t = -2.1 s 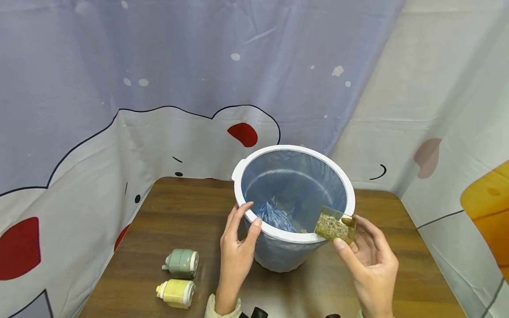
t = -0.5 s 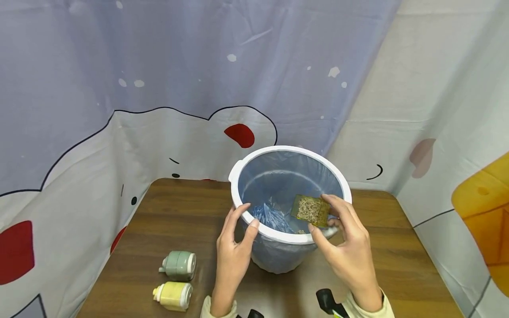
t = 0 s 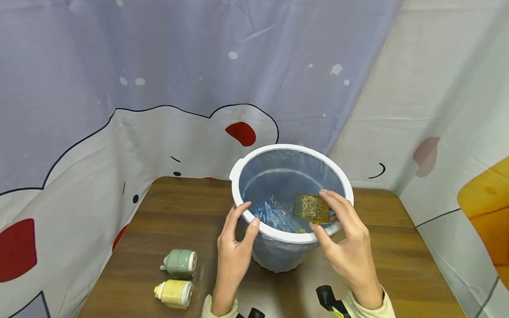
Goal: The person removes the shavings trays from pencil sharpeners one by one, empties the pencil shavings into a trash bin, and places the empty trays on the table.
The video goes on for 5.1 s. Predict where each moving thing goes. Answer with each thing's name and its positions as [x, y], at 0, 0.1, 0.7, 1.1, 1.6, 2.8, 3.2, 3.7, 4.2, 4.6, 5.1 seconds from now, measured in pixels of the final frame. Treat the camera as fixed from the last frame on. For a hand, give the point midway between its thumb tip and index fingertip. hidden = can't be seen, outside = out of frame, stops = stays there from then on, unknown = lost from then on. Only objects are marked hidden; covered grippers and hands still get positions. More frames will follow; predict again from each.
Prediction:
translucent yellow shavings tray: [312, 208] [311, 209] [309, 209] [305, 209] [299, 209] [289, 204] [285, 204] [284, 206] [285, 206] [286, 205] [302, 213]
right hand: [312, 208] [310, 208] [308, 209] [305, 211] [301, 212] [289, 213] [287, 215] [285, 220] [287, 218] [290, 215] [306, 215]

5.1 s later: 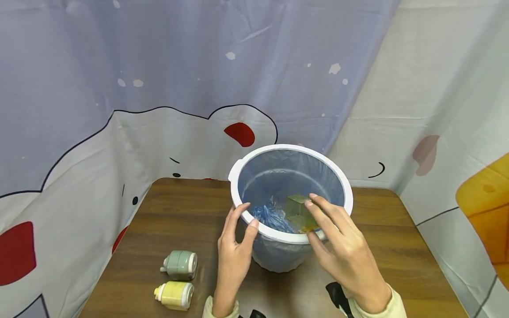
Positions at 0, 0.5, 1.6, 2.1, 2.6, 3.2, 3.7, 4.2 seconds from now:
translucent yellow shavings tray: [301, 213] [312, 212] [336, 214] [343, 220] [350, 228] [353, 239] [355, 247] [347, 254]
right hand: [305, 215] [316, 213] [342, 220] [351, 227] [357, 233] [361, 242] [363, 250] [355, 256]

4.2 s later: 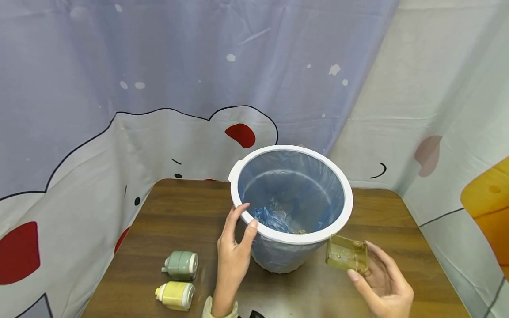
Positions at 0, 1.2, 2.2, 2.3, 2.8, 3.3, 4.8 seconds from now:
translucent yellow shavings tray: [347, 254] [331, 273] [302, 289] [299, 291] [286, 296] [274, 299] [263, 304]
right hand: [355, 257] [337, 275] [310, 286] [306, 287] [290, 293] [278, 296] [269, 298]

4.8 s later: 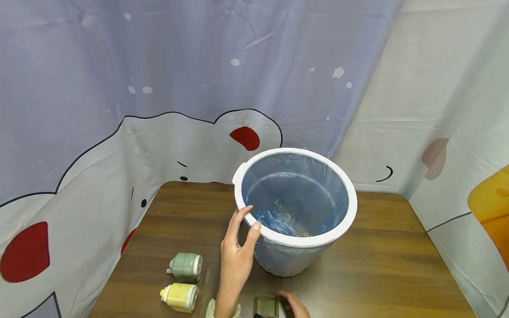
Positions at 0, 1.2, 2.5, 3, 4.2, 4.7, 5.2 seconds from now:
green pencil sharpener: [186, 266] [186, 266] [186, 266] [186, 266] [190, 263] [196, 262] [203, 265]
left hand: [252, 214] [250, 212] [191, 244] [187, 250] [189, 255] [195, 254] [204, 256]
right hand: [273, 302] [271, 296] [234, 273] [223, 272] [212, 273] [211, 274] [210, 269]

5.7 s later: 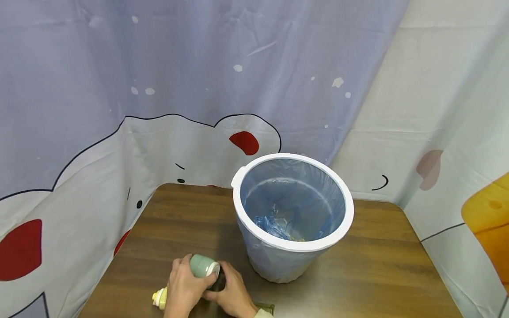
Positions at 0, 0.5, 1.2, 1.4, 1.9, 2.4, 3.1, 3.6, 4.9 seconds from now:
green pencil sharpener: [203, 267] [202, 266] [204, 264] [202, 264] [201, 264] [198, 260] [194, 259] [188, 259] [185, 261]
translucent dark gray shavings tray: [217, 281] [218, 280] [219, 279] [219, 278] [218, 278] [216, 277] [216, 274] [220, 278] [231, 292]
left hand: [201, 261] [203, 260] [204, 258] [204, 258] [202, 257] [198, 254] [194, 253] [187, 254] [184, 258]
right hand: [204, 275] [206, 278] [209, 278] [210, 279] [208, 276] [212, 273] [216, 270] [220, 274] [232, 286]

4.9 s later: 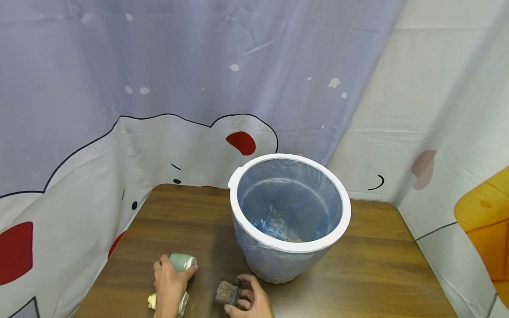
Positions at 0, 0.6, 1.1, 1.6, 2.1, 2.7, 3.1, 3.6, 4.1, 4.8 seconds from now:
translucent dark gray shavings tray: [228, 293] [239, 296] [245, 298] [248, 299] [254, 298] [256, 296] [259, 296] [267, 298] [269, 297] [272, 297]
left hand: [180, 260] [182, 261] [185, 261] [181, 250] [194, 228] [231, 206] [235, 203] stops
right hand: [229, 288] [241, 290] [248, 293] [252, 295] [258, 295] [261, 292] [262, 292] [269, 293] [272, 292] [274, 293]

